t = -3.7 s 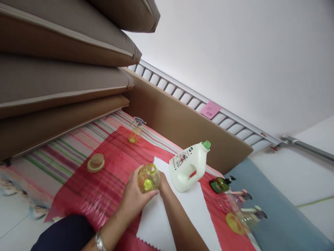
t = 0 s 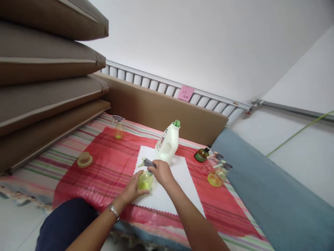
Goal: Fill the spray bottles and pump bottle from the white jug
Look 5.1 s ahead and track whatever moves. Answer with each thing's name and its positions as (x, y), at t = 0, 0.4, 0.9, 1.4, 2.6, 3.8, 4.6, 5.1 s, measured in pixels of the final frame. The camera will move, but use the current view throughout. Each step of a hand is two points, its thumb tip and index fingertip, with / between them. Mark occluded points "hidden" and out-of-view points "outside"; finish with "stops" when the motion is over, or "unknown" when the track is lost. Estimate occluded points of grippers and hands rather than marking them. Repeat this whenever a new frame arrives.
left hand: (148, 191)/(144, 171) (148, 191)/(145, 171) (148, 191)/(144, 172) (147, 191)/(144, 171) (152, 172)/(151, 167) (152, 174)/(149, 168) (152, 176)/(152, 171) (152, 175)/(150, 169)

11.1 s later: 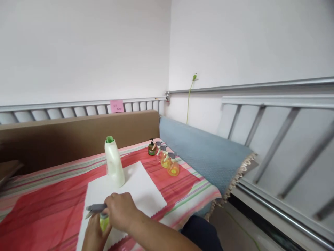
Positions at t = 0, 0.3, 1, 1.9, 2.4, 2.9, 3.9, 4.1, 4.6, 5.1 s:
white jug with green spout: (114, 163) (114, 163) (114, 163) (114, 163) (114, 163) (114, 163) (128, 172) (144, 191) (148, 199) (143, 193)
yellow spray bottle: (104, 223) (107, 221) (109, 224) (109, 220) (105, 217) (105, 218) (104, 218) (104, 218) (107, 216) (108, 217)
grey and green spray head with tube: (97, 208) (100, 210) (105, 220) (103, 210) (146, 175) (148, 190) (139, 201) stops
right hand: (103, 212)/(107, 207) (106, 210)/(108, 204) (108, 214)/(100, 220) (107, 206)/(101, 211) (144, 171)/(145, 168) (141, 181)/(142, 177) (126, 166)/(128, 166) (139, 179)/(142, 180) (139, 196)/(143, 194) (136, 193)/(138, 191)

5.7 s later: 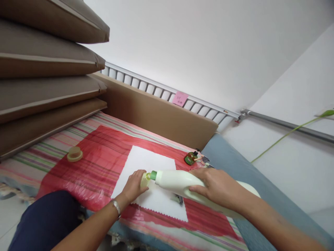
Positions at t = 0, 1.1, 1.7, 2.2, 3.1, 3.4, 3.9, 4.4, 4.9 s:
white jug with green spout: (201, 190) (202, 180) (201, 177) (200, 173) (195, 164) (192, 161) (185, 157) (183, 154) (187, 155)
right hand: (192, 186)/(191, 182) (186, 180)/(189, 176) (184, 179)/(188, 175) (183, 177)/(188, 173) (176, 172)/(182, 169) (174, 170)/(178, 167) (168, 168)/(172, 166) (164, 167)/(166, 166) (163, 170)/(168, 171)

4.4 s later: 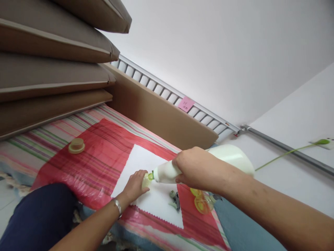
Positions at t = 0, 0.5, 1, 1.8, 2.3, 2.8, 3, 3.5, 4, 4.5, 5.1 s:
white jug with green spout: (202, 166) (206, 167) (195, 200) (167, 148) stops
grey and green spray head with tube: (175, 200) (175, 200) (175, 200) (175, 200) (172, 197) (174, 195) (183, 193) (178, 172) (151, 169) stops
left hand: (148, 189)/(149, 173) (148, 188)/(149, 174) (145, 184)/(145, 171) (142, 184)/(142, 171) (145, 182)/(143, 170) (146, 183)/(145, 170) (146, 184)/(145, 170) stops
right hand: (182, 177)/(182, 175) (181, 180)/(185, 181) (194, 182)/(193, 179) (163, 151)/(164, 151) (180, 190)/(180, 188) (177, 197)/(178, 196) (185, 193)/(185, 192) (185, 175)/(181, 166) (161, 172)/(154, 166) (154, 172)/(151, 170) (153, 169)/(153, 169)

